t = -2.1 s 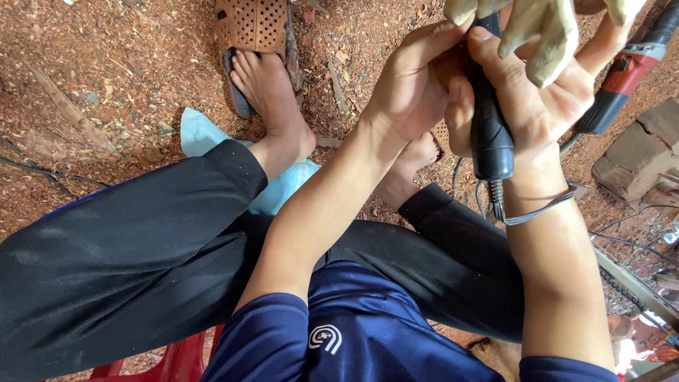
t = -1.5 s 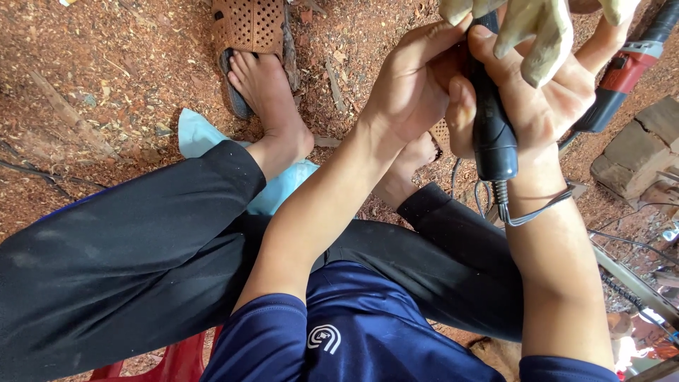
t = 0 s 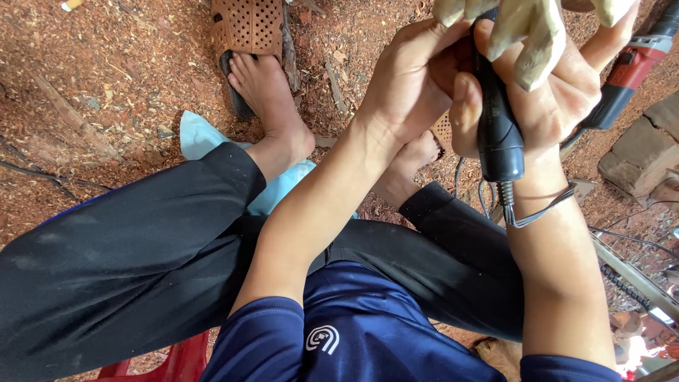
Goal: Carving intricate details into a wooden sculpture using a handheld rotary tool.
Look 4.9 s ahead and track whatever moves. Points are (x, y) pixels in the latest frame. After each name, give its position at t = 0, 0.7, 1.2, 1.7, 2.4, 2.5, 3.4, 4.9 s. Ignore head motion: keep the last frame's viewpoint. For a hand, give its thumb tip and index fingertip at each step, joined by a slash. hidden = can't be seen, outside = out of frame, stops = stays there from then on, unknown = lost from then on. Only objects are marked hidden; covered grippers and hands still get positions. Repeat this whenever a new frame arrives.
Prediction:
black handheld rotary carving tool: (494, 102) (493, 100) (495, 105) (490, 105) (493, 111) (491, 110) hidden (603, 163)
left hand: (463, 20)/(469, 30) (462, 17)/(464, 41) (464, 19)/(471, 40) (463, 24)/(471, 45) (465, 25)/(464, 48) (460, 24)/(470, 39) (462, 25)/(471, 44) (584, 76)/(628, 67)
right hand: (479, 77)/(477, 22) (478, 84)/(475, 24) (476, 90)/(482, 32) (478, 92)/(477, 48) (474, 100)/(473, 49) (476, 98)/(473, 48) (477, 96)/(478, 44) (533, 206)/(592, 109)

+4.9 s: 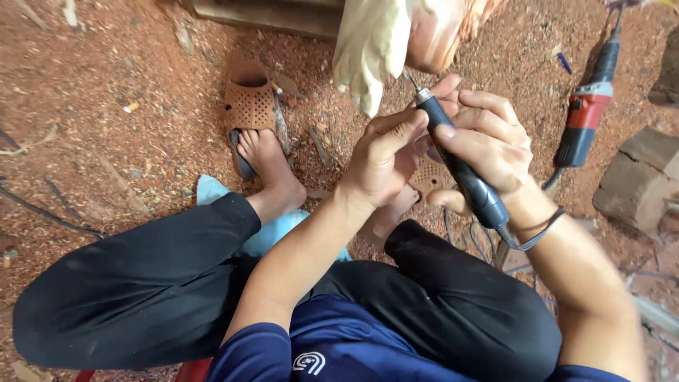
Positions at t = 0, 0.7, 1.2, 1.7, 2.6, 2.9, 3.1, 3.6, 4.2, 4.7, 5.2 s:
black handheld rotary carving tool: (460, 162) (527, 48) (526, 50) (513, 70) (517, 61) (522, 56) (525, 54) (523, 53) (476, 101) (456, 126) (437, 127)
left hand: (426, 109)/(450, 101) (459, 32)/(480, 42) (457, 42)/(471, 40) (446, 55)/(461, 50) (454, 40)/(473, 29) (457, 41)/(472, 39) (459, 39)/(470, 37) (456, 35)/(473, 31) (427, 61)/(449, 61) (407, 80)/(432, 72) (395, 80)/(430, 73)
right hand: (431, 201)/(442, 129) (529, 57)/(503, 10) (529, 50)/(502, 21) (510, 68)/(492, 40) (519, 62)/(498, 28) (522, 56)/(500, 25) (528, 53)/(502, 24) (523, 53)/(499, 24) (467, 116)/(456, 73) (435, 139)/(428, 104) (415, 139)/(414, 101)

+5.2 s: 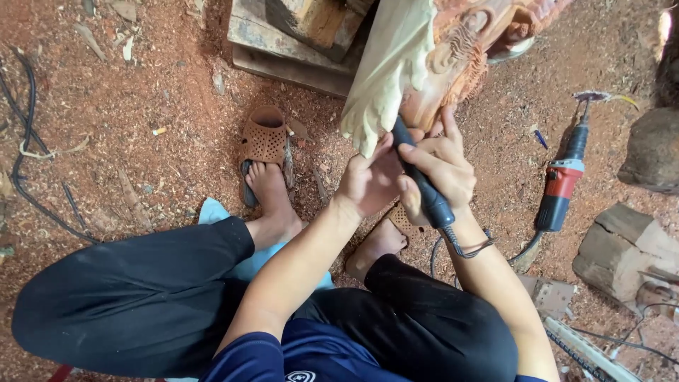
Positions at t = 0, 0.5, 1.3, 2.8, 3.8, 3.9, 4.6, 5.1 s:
black handheld rotary carving tool: (420, 175) (447, 205) (608, 323) (545, 252) (527, 167) (523, 169) (521, 168) (517, 166)
left hand: (390, 135)/(418, 133) (428, 153)/(456, 156) (450, 272)/(453, 267) (502, 204)/(516, 200) (472, 139)/(481, 120) (464, 142)/(475, 128) (466, 133)/(479, 126) (465, 119)/(479, 118)
right hand: (400, 181)/(402, 151) (426, 224)/(437, 185) (611, 312)/(633, 278) (540, 235)/(556, 199) (487, 137)/(483, 122) (484, 137)/(481, 122) (482, 134)/(482, 120) (474, 125)/(478, 114)

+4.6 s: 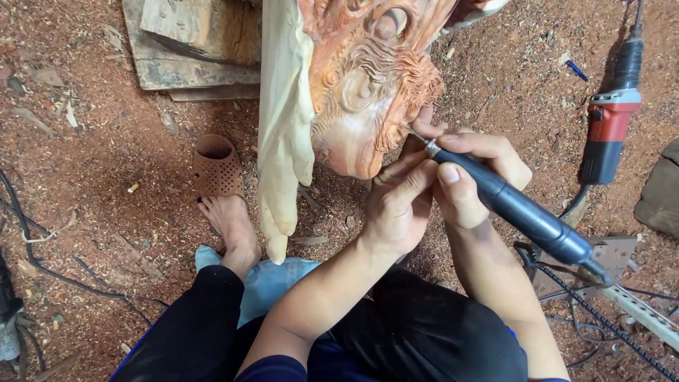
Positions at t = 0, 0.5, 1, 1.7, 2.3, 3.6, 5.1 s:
black handheld rotary carving tool: (509, 205) (497, 213) (491, 219) (498, 212) (505, 200) (511, 190) (508, 181)
left hand: (431, 158)/(447, 143) (420, 149)/(437, 147) (412, 158)/(424, 158) (420, 161)/(435, 155) (423, 160)/(438, 148) (430, 160)/(443, 147) (441, 158)/(442, 144)
right hand: (446, 166)/(447, 139) (432, 159)/(438, 138) (424, 163)/(429, 140) (434, 164)/(434, 142) (441, 161)/(438, 140) (451, 157)/(449, 138) (453, 159)/(448, 136)

